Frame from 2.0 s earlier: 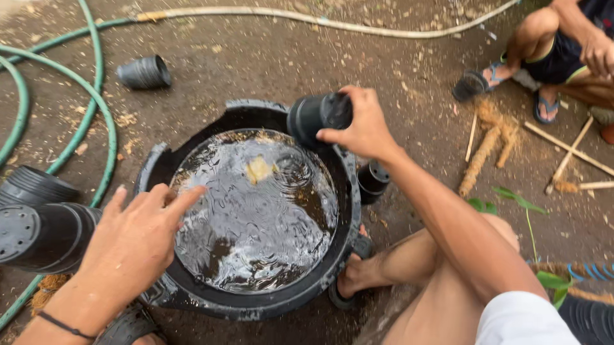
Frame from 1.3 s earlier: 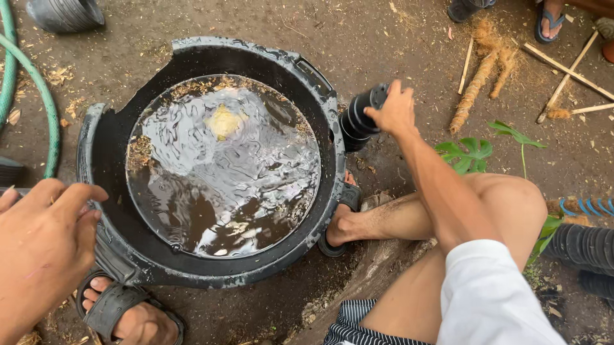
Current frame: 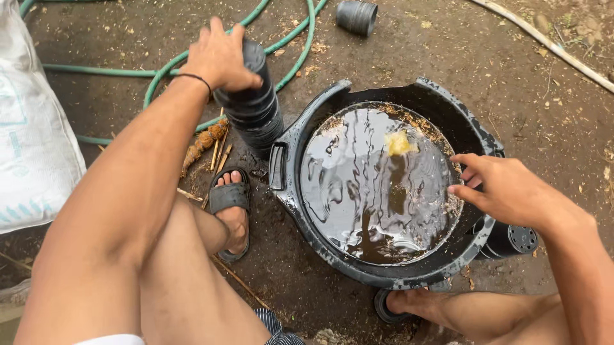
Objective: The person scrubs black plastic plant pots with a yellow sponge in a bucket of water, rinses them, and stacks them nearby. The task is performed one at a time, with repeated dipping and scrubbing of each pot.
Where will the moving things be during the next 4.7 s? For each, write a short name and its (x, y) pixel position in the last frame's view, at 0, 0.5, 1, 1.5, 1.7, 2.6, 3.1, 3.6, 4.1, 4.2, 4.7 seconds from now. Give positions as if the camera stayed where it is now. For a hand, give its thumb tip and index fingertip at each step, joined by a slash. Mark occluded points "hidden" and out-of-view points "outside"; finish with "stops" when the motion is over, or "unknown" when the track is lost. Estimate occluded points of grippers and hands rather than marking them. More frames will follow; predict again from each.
black plastic plant pot: (246, 75) (351, 97) (381, 161) (353, 190) (346, 205) (391, 122) (380, 121) (369, 113) (368, 108) (367, 109) (366, 101)
left hand: (260, 85)/(240, 34) (344, 33)/(347, 58) (351, 112)/(331, 88) (350, 134)/(344, 109) (347, 142)/(343, 118) (379, 155)/(381, 91) (362, 153)/(381, 95) (367, 141)/(350, 89) (379, 119)/(358, 86) (380, 119)/(355, 86) (379, 110)/(344, 79)
right hand: (449, 190)/(456, 158) (406, 163)/(409, 117) (411, 158)/(412, 138) (373, 201)/(365, 185) (369, 208)/(368, 191) (408, 161)/(419, 133) (413, 120)/(414, 119) (400, 91)/(387, 101) (375, 144)/(384, 130) (376, 147)/(385, 135) (350, 154)/(363, 139)

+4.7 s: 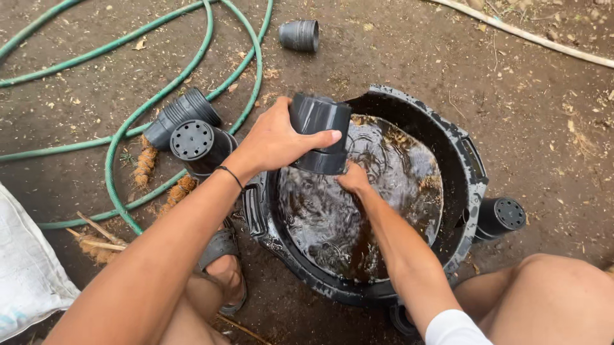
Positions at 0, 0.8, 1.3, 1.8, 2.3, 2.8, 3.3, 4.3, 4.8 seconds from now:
black plastic plant pot: (319, 132) (314, 129) (341, 143) (359, 173) (367, 180) (329, 160) (346, 161) (354, 159) (339, 165)
yellow sponge: hidden (310, 210) (379, 129) (384, 163) (396, 154) (378, 187) (399, 158) (362, 202) (369, 174)
left hand: (334, 138)/(294, 112) (331, 138)/(289, 112) (357, 159)/(315, 111) (369, 196)/(348, 146) (376, 198)/(354, 145) (343, 148)/(322, 146) (338, 143)/(342, 143) (309, 151)/(349, 158) (295, 149)/(329, 135)
right hand: (325, 173)/(334, 154) (310, 191)/(303, 191) (371, 110)/(361, 115) (372, 171)/(376, 143) (381, 149)/(396, 143) (362, 175)/(372, 168) (385, 154)/(392, 154) (348, 183)/(341, 184) (369, 174)/(374, 157)

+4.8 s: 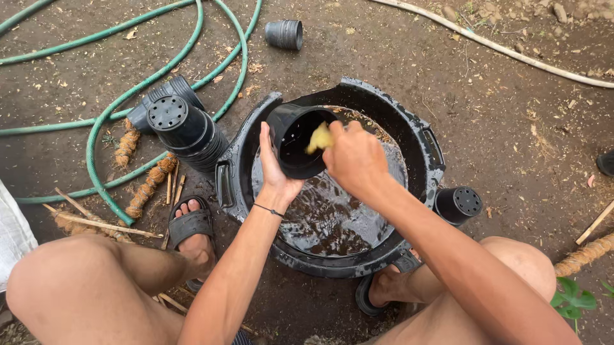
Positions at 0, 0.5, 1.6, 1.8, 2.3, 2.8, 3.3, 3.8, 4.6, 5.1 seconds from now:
black plastic plant pot: (303, 141) (313, 137) (318, 144) (305, 142) (325, 141) (296, 132) (278, 115) (278, 119) (288, 117) (281, 118)
yellow sponge: (319, 138) hidden (289, 153) (293, 172) (300, 131) (319, 164) (318, 148) (295, 137) (306, 121) (315, 138)
left hand: (261, 122)/(295, 113) (275, 117)/(307, 115) (279, 144)/(298, 135) (273, 146)/(301, 141) (276, 128)/(312, 120) (254, 110)/(292, 106) (259, 110)/(268, 104) (274, 115)/(248, 118) (255, 129)/(289, 121) (240, 126)/(303, 132)
right hand: (329, 148)/(333, 133) (327, 149)/(320, 137) (301, 163)/(293, 144) (310, 184)/(291, 169) (308, 135)/(306, 120) (333, 167)/(330, 158) (328, 138)/(316, 141) (310, 160)/(304, 144) (316, 131)/(323, 112) (316, 146)/(327, 137)

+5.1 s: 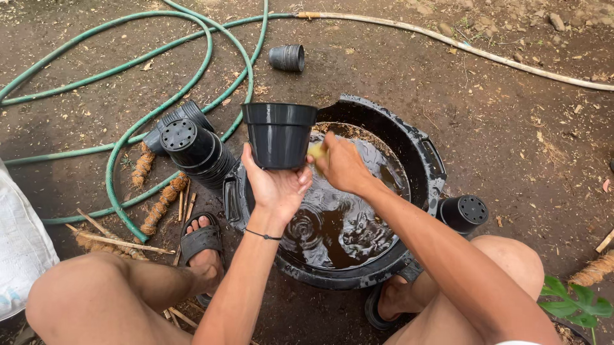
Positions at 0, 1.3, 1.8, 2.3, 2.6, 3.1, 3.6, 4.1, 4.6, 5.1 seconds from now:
black plastic plant pot: (279, 135) hidden (489, 202) (465, 217) (472, 214) (463, 210) stops
black plastic plant pot: (187, 142) (187, 142) (187, 142) (187, 142) (187, 142) (191, 137) (182, 128) (224, 102) (236, 97) (258, 70)
stack of nested black pots: (208, 163) (208, 163) (208, 163) (208, 163) (208, 163) (208, 163) (200, 156) (266, 131) (277, 128) (298, 111)
yellow sponge: (317, 152) (320, 203) stops
left hand: (244, 144)/(302, 148) (255, 202)/(263, 161) (223, 216)/(231, 174) (197, 183)/(195, 153) (167, 130)/(158, 113) (208, 154)/(188, 116) (195, 139)/(184, 97) (214, 85)/(198, 67) (224, 70)/(220, 67) (275, 56)/(253, 64)

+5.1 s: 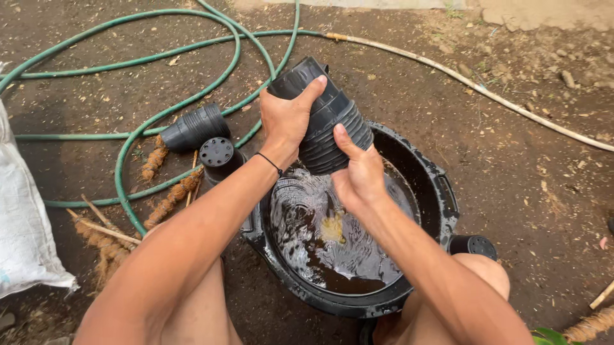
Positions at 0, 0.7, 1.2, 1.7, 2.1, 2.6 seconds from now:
black plastic plant pot: (303, 91) (205, 47) (135, 59) (120, 104) (112, 114) (112, 112)
stack of nested black pots: (333, 134) (308, 177) (221, 131) (197, 150) (200, 153) (197, 160)
left hand: (323, 80)/(297, 83) (175, 14)/(192, 10) (135, 35)/(92, 37) (130, 86)/(93, 75) (121, 102)/(82, 92) (127, 102)/(87, 89)
right hand: (339, 125)/(335, 114) (314, 183)/(321, 168) (250, 118)/(242, 121) (220, 128)/(211, 130) (225, 131)/(239, 135) (225, 140)/(239, 144)

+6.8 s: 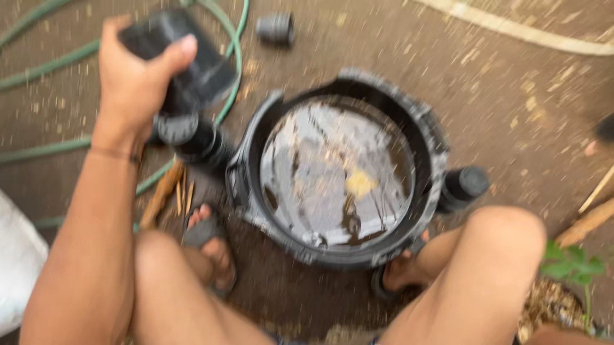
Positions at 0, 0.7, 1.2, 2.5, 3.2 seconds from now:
black plastic plant pot: (180, 59) (184, 74) (203, 70) (307, 132) (312, 155)
yellow sponge: (360, 183) (360, 183) (360, 183) (362, 115) (343, 137)
left hand: (187, 56)/(152, 36) (194, 61)/(164, 40) (215, 64)/(173, 34) (303, 115)/(295, 118) (312, 138)/(300, 139)

